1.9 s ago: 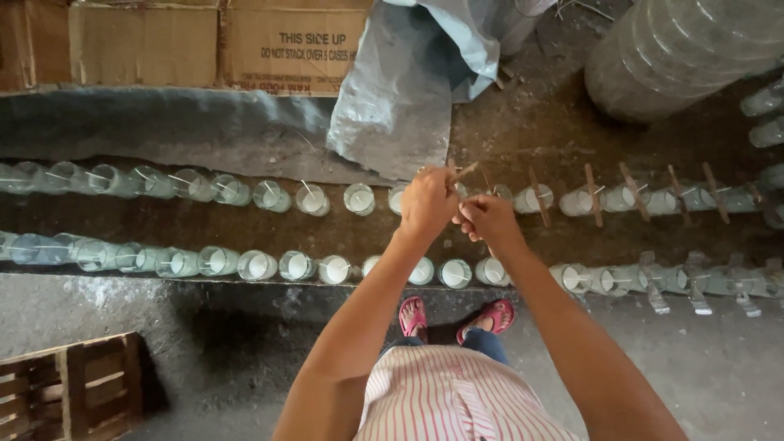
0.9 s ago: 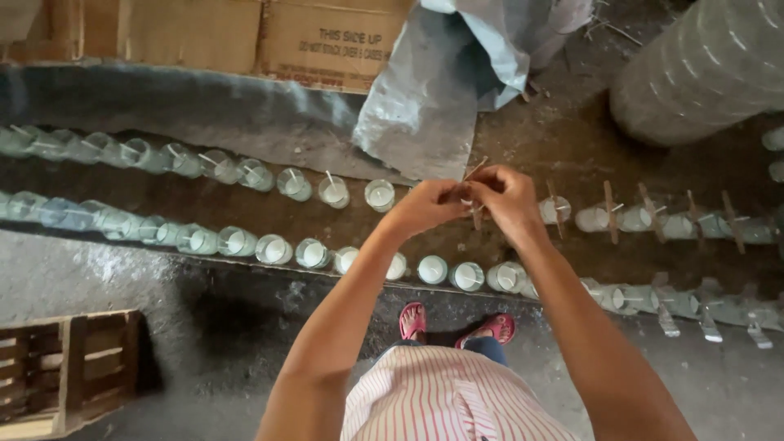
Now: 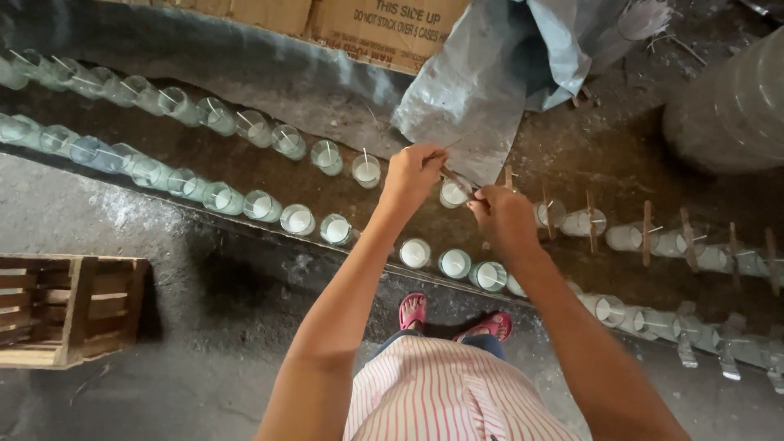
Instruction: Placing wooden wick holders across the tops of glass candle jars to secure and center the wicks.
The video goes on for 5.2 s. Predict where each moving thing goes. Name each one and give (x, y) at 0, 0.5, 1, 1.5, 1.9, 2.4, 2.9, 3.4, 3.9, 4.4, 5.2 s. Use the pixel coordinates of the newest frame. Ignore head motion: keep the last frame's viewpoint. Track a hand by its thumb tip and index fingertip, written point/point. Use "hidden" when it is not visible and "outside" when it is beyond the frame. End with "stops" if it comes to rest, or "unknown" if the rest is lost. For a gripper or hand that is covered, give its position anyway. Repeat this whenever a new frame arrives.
wooden wick holder stick: (451, 145) (435, 162) (420, 180) (414, 178) (412, 173) (417, 186) stops
wooden wick holder stick: hidden hidden hidden hidden hidden hidden hidden (594, 88) (594, 88) (594, 100) (594, 118)
wooden wick holder stick: hidden hidden hidden hidden hidden hidden hidden (583, 95) (583, 95) (590, 105) (599, 119)
left hand: (439, 163)/(444, 153) (432, 166)/(434, 161) (420, 182)/(418, 185) (392, 160)/(389, 148) (386, 175)/(390, 161) (406, 181)/(413, 172) (397, 166)/(399, 152) (555, 143)/(552, 133) (574, 148)/(580, 143) (533, 221)/(531, 205) (450, 226)/(454, 209)
right hand: (473, 205)/(477, 198) (468, 203)/(475, 202) (448, 186)/(446, 178) (422, 200)/(420, 202) (421, 201)/(417, 205) (419, 201)/(416, 204) (522, 184)/(523, 183) outside outside (559, 96)/(584, 91) (596, 142)/(598, 151)

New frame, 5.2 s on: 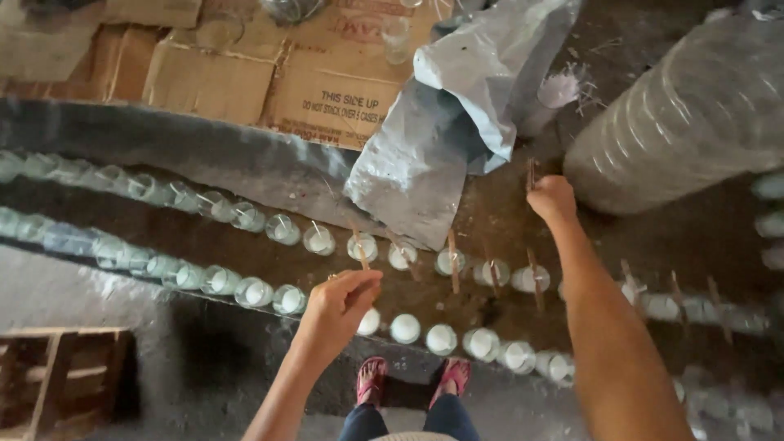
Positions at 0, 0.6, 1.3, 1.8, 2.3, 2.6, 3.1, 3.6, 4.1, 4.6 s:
wooden wick holder stick: (530, 175) (437, 298) (610, 387) (621, 375) (622, 373) (621, 372) (637, 384) (628, 375) (617, 370) (617, 369)
wooden wick holder stick: (535, 175) (433, 277) (441, 345) (443, 352) stops
left hand: (375, 291)/(382, 275) (440, 272)/(441, 263) (460, 327)/(466, 321) (458, 336)/(465, 329) (461, 333)/(468, 327) (458, 337)/(466, 332) (455, 333)/(462, 328) stops
right hand: (537, 196)/(539, 204) (429, 299)/(436, 287) (608, 414)/(606, 405) (617, 404)/(617, 398) (616, 401)/(616, 397) (616, 400)/(616, 395) (618, 407)/(618, 401) (620, 406)/(625, 397) (617, 399)/(620, 392) (618, 396)/(619, 390)

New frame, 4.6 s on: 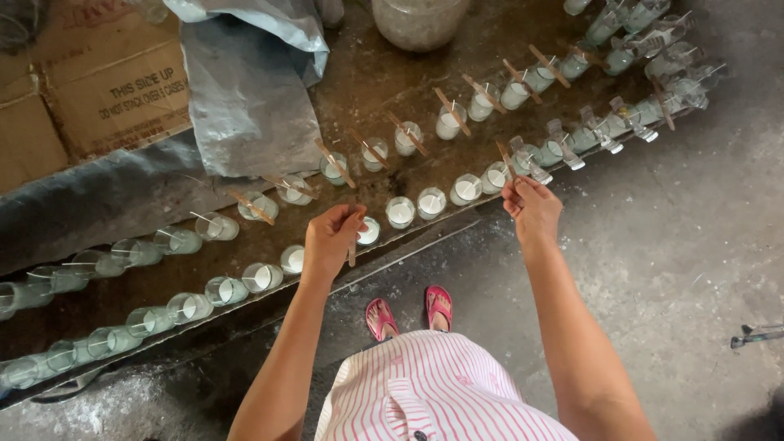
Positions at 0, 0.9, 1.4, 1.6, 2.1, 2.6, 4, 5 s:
wooden wick holder stick: (353, 236) (388, 223) (428, 214) (459, 199) (470, 179) (471, 179) (459, 182) (459, 182)
large clear ribbed plastic container: (419, 20) (419, 20) (419, 20) (419, 20) (419, 20) (419, 20) outside (399, 24)
left hand: (357, 217)/(363, 210) (393, 201)/(391, 198) (429, 199)/(430, 191) (424, 205)/(420, 189) (410, 217)/(410, 210) (407, 221)/(409, 212) (291, 201)/(300, 188) (331, 86)/(296, 12)
right hand: (518, 183)/(517, 178) (525, 213)/(526, 207) (438, 241)/(428, 241) (467, 223)/(459, 220) (479, 205)/(472, 205) (481, 204)/(472, 206) outside (424, 39)/(410, 30)

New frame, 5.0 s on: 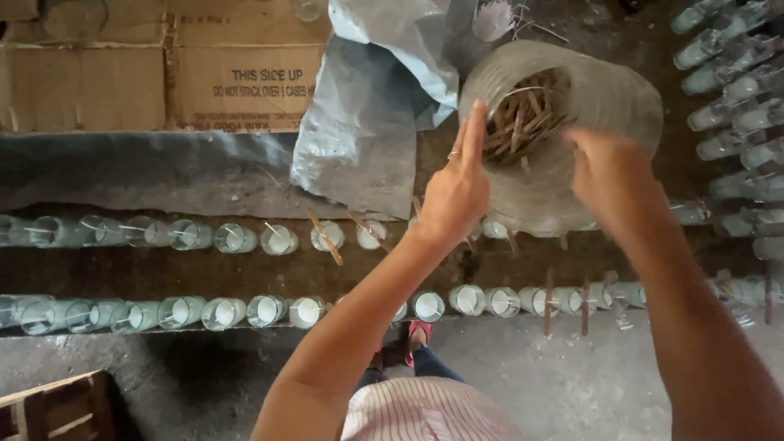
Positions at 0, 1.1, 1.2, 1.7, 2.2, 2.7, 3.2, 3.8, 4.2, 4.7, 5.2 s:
left hand: (469, 173)/(485, 107) (476, 181)/(489, 113) (477, 179)/(492, 114) (485, 173)/(494, 99) (485, 174)/(500, 106) (489, 174)/(498, 99) (473, 172)/(486, 106) (479, 178)/(496, 106) (469, 176)/(479, 106) stops
right hand: (578, 159)/(566, 143) (524, 109)/(533, 122) (520, 133)/(524, 130) (523, 97)/(535, 103) (528, 136)/(534, 146) (517, 106)/(523, 118) (527, 95)/(536, 117) (512, 125)/(520, 131) (515, 99)/(533, 104) (538, 118)/(542, 97) (508, 114)/(492, 86)

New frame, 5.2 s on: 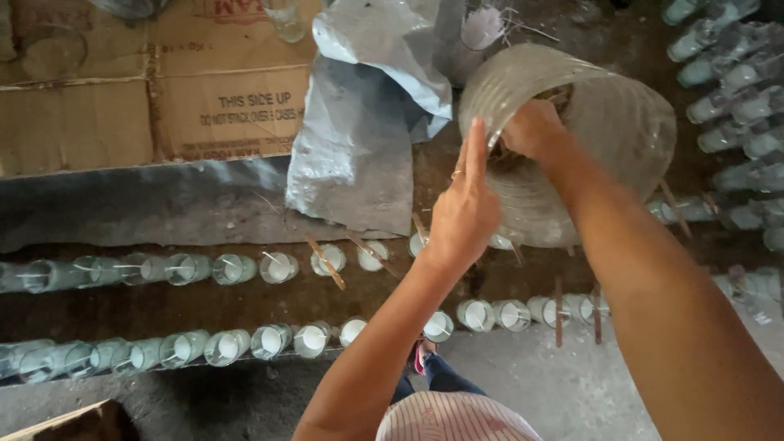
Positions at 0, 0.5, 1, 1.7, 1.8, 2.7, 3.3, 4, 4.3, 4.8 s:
left hand: (476, 195)/(479, 121) (474, 195)/(480, 119) (476, 187)/(480, 121) (479, 199)/(486, 128) (477, 197)/(484, 125) (482, 192)/(480, 117) (486, 194)/(485, 120) (482, 190)/(475, 118) (479, 196)/(474, 119) (491, 174)/(478, 108)
right hand: (506, 119)/(488, 92) (490, 114)/(495, 96) (524, 101)/(552, 111) (487, 117)/(488, 117) (486, 117)/(487, 116) (529, 101)/(555, 95) (497, 119)/(508, 123) (530, 117)/(540, 119) (519, 105)/(529, 109) (548, 95)/(560, 101)

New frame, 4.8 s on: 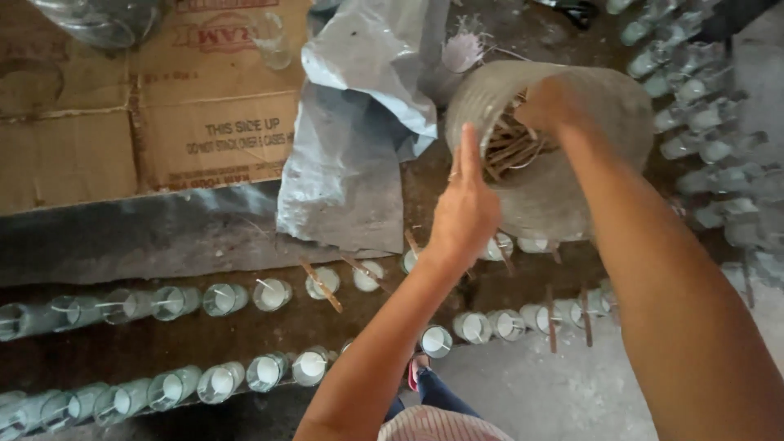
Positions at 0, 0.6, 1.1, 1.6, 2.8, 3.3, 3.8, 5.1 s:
large clear ribbed plastic container: (550, 149) (545, 154) (548, 126) (534, 114) (512, 193) stops
bundle of wooden sticks: hidden (520, 150) (513, 135) hidden (623, 425) (621, 425) (617, 427) (588, 406)
wooden wick holder stick: hidden hidden hidden hidden (611, 389) (609, 396) (606, 397) (542, 417)
left hand: (481, 191)/(465, 130) (471, 211)/(462, 139) (502, 182)/(476, 115) (530, 152)/(489, 98) (518, 366)/(522, 362) (518, 371)/(525, 372) (517, 369)/(525, 374) (526, 436)/(527, 429)
right hand: (525, 113)/(536, 118) (498, 109)/(506, 110) (514, 108)/(525, 98) unknown

